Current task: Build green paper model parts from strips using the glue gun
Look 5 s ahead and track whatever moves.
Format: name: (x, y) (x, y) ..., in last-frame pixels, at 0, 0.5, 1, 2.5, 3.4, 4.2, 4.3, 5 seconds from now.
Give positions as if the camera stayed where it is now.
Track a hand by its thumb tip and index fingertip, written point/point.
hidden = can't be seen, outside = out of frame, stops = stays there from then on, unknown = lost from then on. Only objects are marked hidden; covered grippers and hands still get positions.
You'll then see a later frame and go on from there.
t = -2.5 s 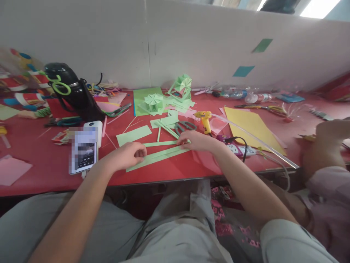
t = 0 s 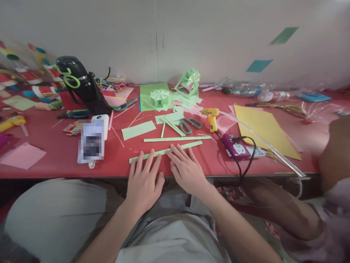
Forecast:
yellow glue gun: (212, 115) (212, 115) (212, 115) (212, 115) (212, 115) (186, 100) stops
long clear glue stick: (261, 139) (261, 139) (261, 139) (261, 139) (276, 132) (256, 95) (255, 96) (268, 108)
left hand: (159, 173)/(161, 156) (158, 171)/(158, 154) (158, 172)/(157, 154) (151, 170)/(148, 150) (187, 136)/(191, 136) (189, 112)/(191, 114) (187, 112)/(188, 114) (187, 113)/(188, 115)
right hand: (173, 163)/(166, 151) (197, 154)/(193, 144) (197, 154)/(194, 144) (240, 152)/(222, 130) (224, 107)/(222, 108) (210, 86)/(204, 97) (205, 87)/(201, 97) (206, 94)/(206, 95)

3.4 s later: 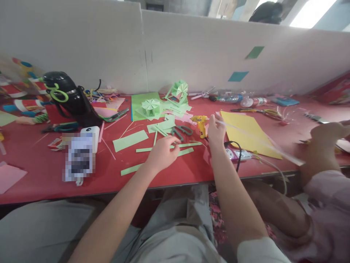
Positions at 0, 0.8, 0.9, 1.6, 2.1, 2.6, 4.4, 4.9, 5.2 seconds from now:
yellow glue gun: (201, 123) (176, 110) (173, 109) (175, 108) (174, 109) (199, 105) (195, 119) stops
long clear glue stick: (257, 137) (235, 105) (234, 107) (245, 117) (239, 129) (244, 130) (235, 134) stops
left hand: (178, 145)/(182, 144) (179, 121)/(181, 123) (177, 121)/(179, 122) (177, 122)/(178, 124) (178, 122)/(178, 124) (188, 120)/(187, 127) unknown
right hand: (211, 115)/(210, 116) (195, 98)/(192, 107) (191, 99)/(188, 107) (192, 105)/(192, 106) (190, 107)/(190, 105) (192, 112)/(192, 112) (182, 131)/(184, 126) stops

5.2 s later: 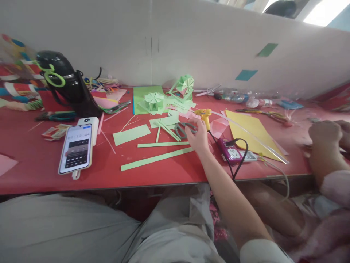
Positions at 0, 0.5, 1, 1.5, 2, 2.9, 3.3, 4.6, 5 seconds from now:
right hand: (187, 127)/(188, 123) (166, 142)/(165, 140) (157, 142)/(156, 133) (159, 138)/(160, 142) (176, 116)/(180, 129) (159, 135)/(157, 137) (161, 131)/(159, 135) (155, 148)/(152, 145) (153, 151)/(151, 145)

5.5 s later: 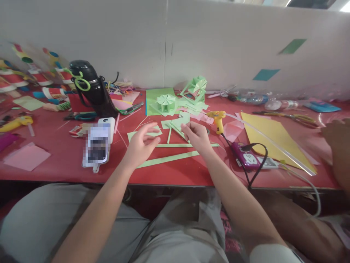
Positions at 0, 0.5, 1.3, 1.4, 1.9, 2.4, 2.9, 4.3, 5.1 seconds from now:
long green paper strip: (182, 145) (182, 145) (182, 145) (181, 146) (177, 142) (174, 153) (173, 156) stops
left hand: (162, 137)/(159, 126) (147, 161)/(147, 161) (153, 148)/(152, 147) (155, 144)/(155, 143) (154, 143)/(153, 144) (140, 159)/(140, 158) (138, 162)/(136, 164) (137, 163)/(134, 166) (145, 162)/(150, 162)
right hand: (181, 124)/(184, 136) (174, 156)/(173, 155) (196, 143)/(192, 143) (194, 142)/(192, 143) (189, 143)/(191, 143) (195, 145)/(198, 146) (201, 148)/(203, 149) (207, 149)/(207, 148) (197, 151)/(198, 149)

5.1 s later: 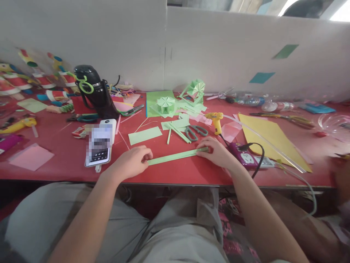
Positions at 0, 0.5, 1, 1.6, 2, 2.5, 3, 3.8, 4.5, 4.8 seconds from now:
long green paper strip: (175, 156) (185, 133) (172, 138) (170, 141) (172, 143) (168, 138) (169, 134) (169, 131) (159, 132) (169, 142)
left hand: (146, 162)/(151, 162) (169, 152)/(167, 153) (178, 136)/(175, 139) (174, 133)/(173, 135) (173, 132)/(173, 131) (167, 125)/(162, 121) (169, 126)/(163, 120) (173, 128)/(166, 122) (160, 120)/(159, 121) (176, 133)/(177, 135)
right hand: (196, 152)/(197, 150) (196, 125)/(198, 130) (173, 129)/(177, 136) (174, 133)/(172, 131) (176, 134)/(167, 130) (168, 140)/(166, 135) (169, 135)/(171, 139) (173, 137)/(171, 138) (177, 139)/(171, 138) (176, 128)/(173, 130)

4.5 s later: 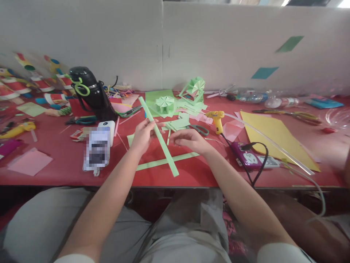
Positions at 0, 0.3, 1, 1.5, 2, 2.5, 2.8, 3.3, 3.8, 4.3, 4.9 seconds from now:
long green paper strip: (158, 134) (169, 143) (169, 145) (165, 145) (166, 145) (169, 145) (169, 144) (171, 146) (171, 145) (173, 145) (175, 145)
left hand: (158, 121)/(157, 122) (174, 134)/(176, 136) (177, 136)/(177, 141) (174, 134)/(174, 138) (174, 133)/(175, 136) (175, 134)/(176, 133) (177, 135)/(176, 133) (180, 137)/(174, 127) (180, 136)/(180, 138) (182, 140)/(180, 143) (182, 138)/(181, 141)
right hand: (176, 141)/(170, 139) (174, 129)/(172, 131) (172, 133)/(177, 138) (172, 134)/(170, 136) (175, 136)/(167, 134) (175, 137)/(167, 133) (175, 132)/(171, 130) (174, 131)/(176, 136) (174, 130)/(176, 137) (177, 128)/(183, 136) (179, 126)/(182, 134)

